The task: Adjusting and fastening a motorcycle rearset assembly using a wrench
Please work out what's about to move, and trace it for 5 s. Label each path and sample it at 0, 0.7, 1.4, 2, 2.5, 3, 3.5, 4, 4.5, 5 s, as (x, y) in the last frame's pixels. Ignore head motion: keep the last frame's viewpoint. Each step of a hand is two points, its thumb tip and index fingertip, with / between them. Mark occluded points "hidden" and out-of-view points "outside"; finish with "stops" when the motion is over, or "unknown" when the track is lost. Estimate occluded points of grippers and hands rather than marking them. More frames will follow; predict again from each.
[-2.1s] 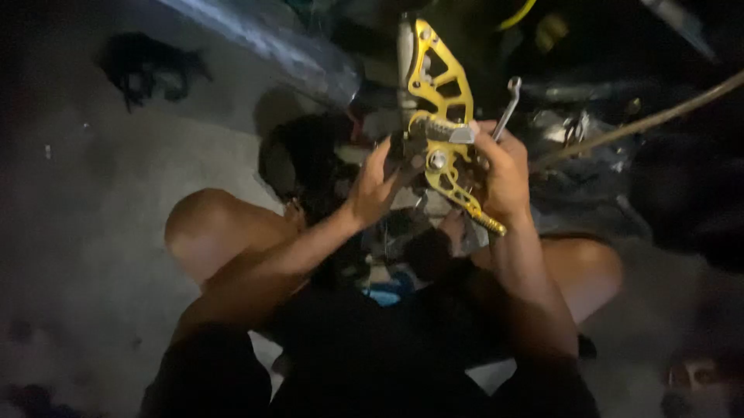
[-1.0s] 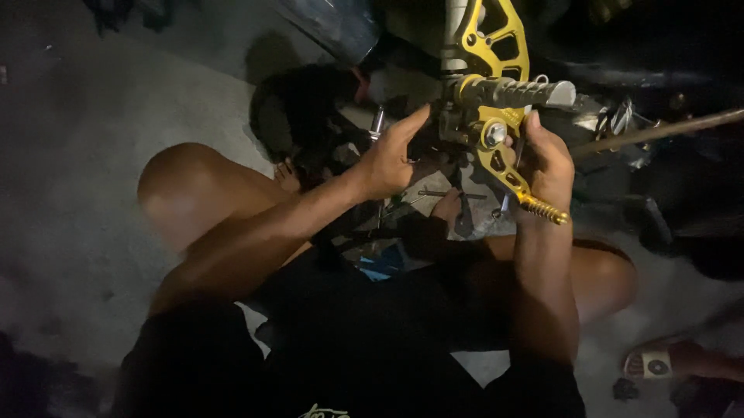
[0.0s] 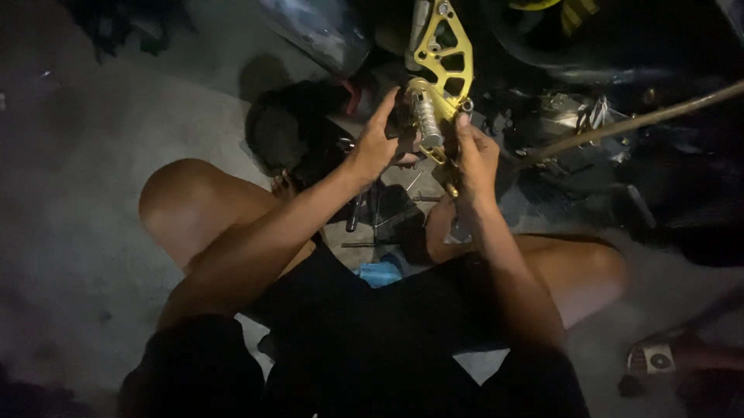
gold motorcycle rearset assembly: (435, 95) (414, 100) (416, 104) (416, 92) (415, 95) (403, 105) (418, 109) (432, 97) (434, 100) (441, 107)
silver ring wrench: (464, 134) hidden hidden hidden hidden hidden hidden (407, 188) stops
left hand: (424, 136)/(403, 86) (397, 122)/(372, 92) (399, 139)/(381, 92) (396, 127)/(382, 81) (397, 134)/(389, 81) (406, 144)/(388, 106) (407, 156)/(383, 117) (427, 145)/(400, 104) (432, 153)/(409, 108) (420, 142)/(410, 108)
right hand: (461, 118)/(447, 137) (413, 169)/(415, 162) (392, 193)/(389, 191) (403, 193)/(404, 186) (407, 191)/(412, 191) (407, 190)/(440, 193) (393, 183)/(398, 176) (423, 205)/(424, 209) (461, 168)/(468, 170) (459, 163)/(465, 171)

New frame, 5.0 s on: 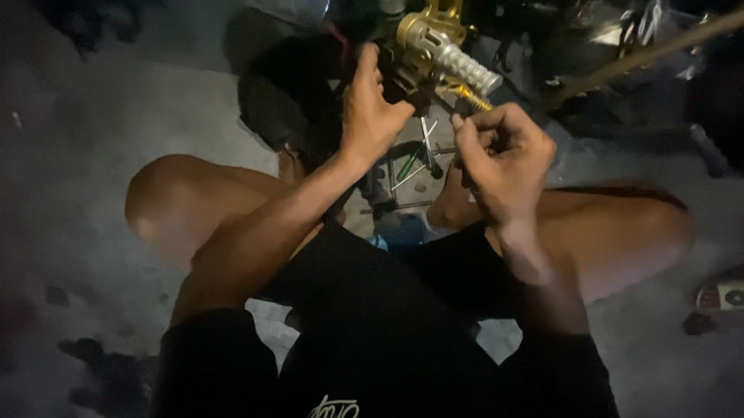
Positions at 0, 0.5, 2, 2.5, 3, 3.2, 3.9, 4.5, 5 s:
gold motorcycle rearset assembly: (435, 46) (414, 62) (427, 45) (432, 39) (432, 38) (434, 36) (431, 26) (424, 30) (410, 25)
small dark hex key: (460, 116) (455, 159) hidden hidden hidden hidden hidden hidden hidden
long silver hex key: hidden hidden (510, 164) (497, 153) (464, 154) (461, 159) (441, 117) (452, 116) (468, 162)
left hand: (415, 97)/(395, 55) (417, 108)/(387, 49) (432, 110)/(390, 47) (414, 99)/(376, 41) (407, 95)/(376, 37) (400, 92)/(375, 35) (404, 76)/(372, 23) (395, 84)/(368, 28) (407, 85)/(386, 28)
right hand: (462, 121)/(471, 130) (442, 175)/(447, 170) (472, 167)/(466, 152) (488, 143)/(478, 128) (498, 150)/(443, 116) (471, 139)/(450, 119) (444, 110)/(470, 139) (438, 115)/(458, 131) (474, 241)/(458, 200)

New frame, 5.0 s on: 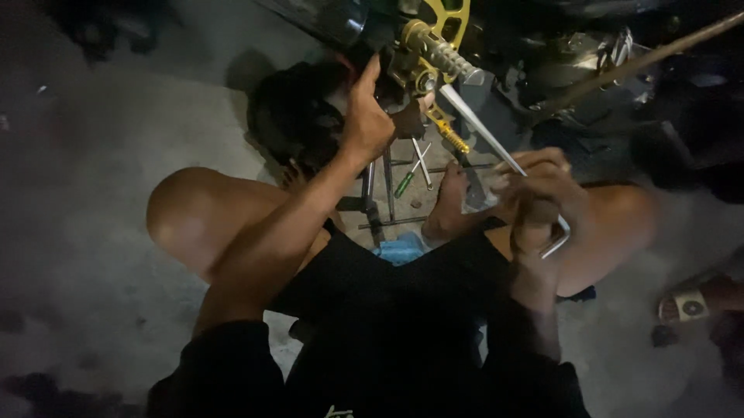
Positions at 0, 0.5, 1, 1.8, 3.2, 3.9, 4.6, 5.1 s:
gold motorcycle rearset assembly: (435, 53) (459, 54) (451, 58) (449, 66) (441, 68) (448, 67) (434, 64) (434, 69)
long silver hex key: (502, 156) (458, 172) (445, 152) (437, 139) (429, 129) (436, 142) (414, 148) (409, 151)
left hand: (430, 102)/(413, 55) (432, 98)/(435, 71) (441, 99)/(432, 75) (432, 105)/(412, 74) (421, 106)/(399, 74) (436, 94)/(423, 73) (412, 69)/(415, 64) (411, 76)/(415, 70)
right hand: (513, 217)/(489, 191) (435, 176)/(443, 162) (454, 140)/(435, 136) (461, 124)/(438, 136) (428, 112)/(409, 143) (454, 130)/(441, 127) (423, 147)/(412, 152) (417, 146)/(400, 154)

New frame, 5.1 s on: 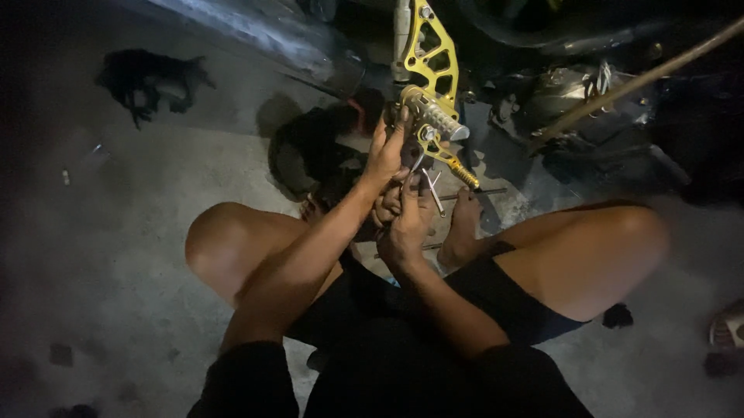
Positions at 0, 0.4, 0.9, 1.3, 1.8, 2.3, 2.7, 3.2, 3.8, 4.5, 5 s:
gold motorcycle rearset assembly: (430, 104) (425, 102) (427, 104) (427, 103) (443, 101) (436, 101) (431, 107) (430, 101) (430, 104) (429, 94) (436, 90)
long silver hex key: (408, 181) (402, 181) (411, 179) (419, 177) (412, 181) (414, 189) (409, 199) (420, 193) (436, 192) (472, 195) (429, 175)
left hand: (409, 112)/(413, 107) (394, 111)/(414, 106) (419, 111)/(418, 87) (386, 104)/(424, 98) (397, 93)/(457, 91) (386, 99)/(454, 112) (386, 100)/(446, 109) (389, 94)/(445, 114) (397, 92)/(441, 106) (387, 85)/(442, 112) (407, 83)/(448, 100)
right hand: (415, 176)/(400, 184) (407, 174)/(399, 191) (414, 172)/(406, 199) (424, 176)/(418, 204) (416, 190)/(406, 224) (417, 199)/(412, 235) (412, 205)/(410, 245) (437, 199)/(449, 228) (435, 204)/(445, 215) (482, 197)/(473, 195) (422, 196)/(420, 184)

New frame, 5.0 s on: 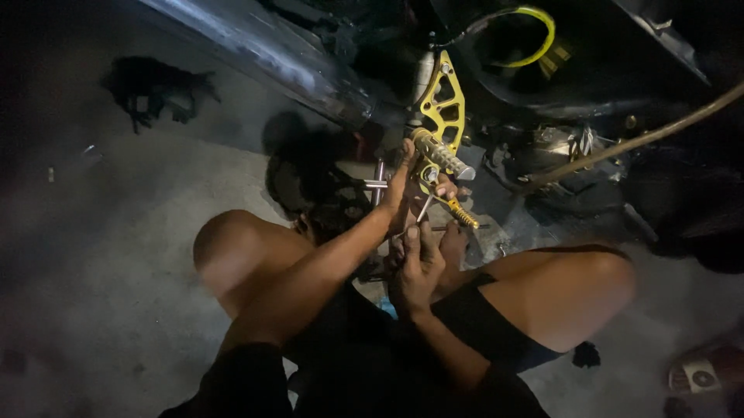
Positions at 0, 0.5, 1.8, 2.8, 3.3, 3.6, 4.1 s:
long silver hex key: (421, 216) (416, 220) (419, 220) (442, 219) (450, 214) (463, 215) (480, 210)
left hand: (413, 135)/(446, 154) (401, 142)/(444, 152) (407, 130)/(440, 180) (423, 147)/(443, 169) (442, 170)/(443, 189) (454, 183)/(456, 178) (441, 182)/(441, 212)
right hand: (413, 234)/(411, 223) (408, 229)/(404, 222) (412, 232)/(411, 251) (443, 253)/(438, 206) (443, 231)/(440, 219) (450, 235)/(469, 219) (472, 217)/(480, 211)

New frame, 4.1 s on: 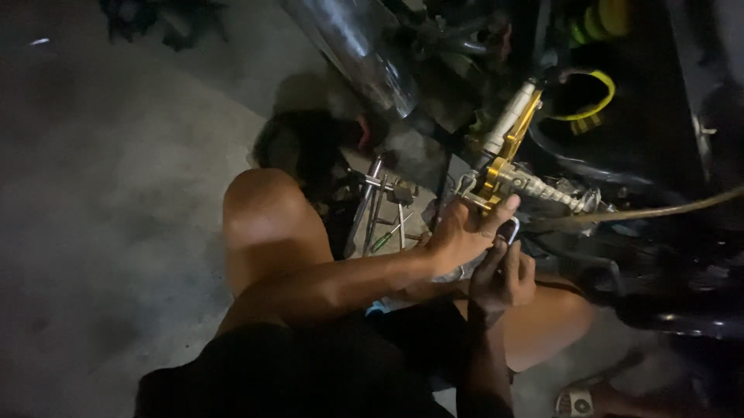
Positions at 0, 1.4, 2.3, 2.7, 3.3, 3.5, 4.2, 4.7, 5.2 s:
gold motorcycle rearset assembly: (503, 172) (489, 178) (469, 178) (464, 177) (469, 178) (466, 176) (481, 186) (489, 190) (489, 189)
long silver hex key: (511, 237) (499, 209) (472, 246) (436, 250) (431, 243) (436, 244) (437, 245) (444, 257) (464, 253)
left hand: (512, 204)/(494, 232) (444, 155)/(480, 192) (444, 166)/(462, 178) (446, 179)/(457, 174) (439, 164)/(467, 185) (441, 161)/(469, 182) (450, 170)/(479, 211) (461, 183)/(498, 203) (458, 178)/(502, 203)
right hand: (502, 241)/(512, 237) (504, 223)/(495, 206) (472, 258)/(466, 248) (440, 254)/(439, 246) (433, 249)/(432, 240) (438, 251)/(436, 245) (439, 252)/(434, 245) (449, 255)/(440, 238) (467, 256)/(435, 284)

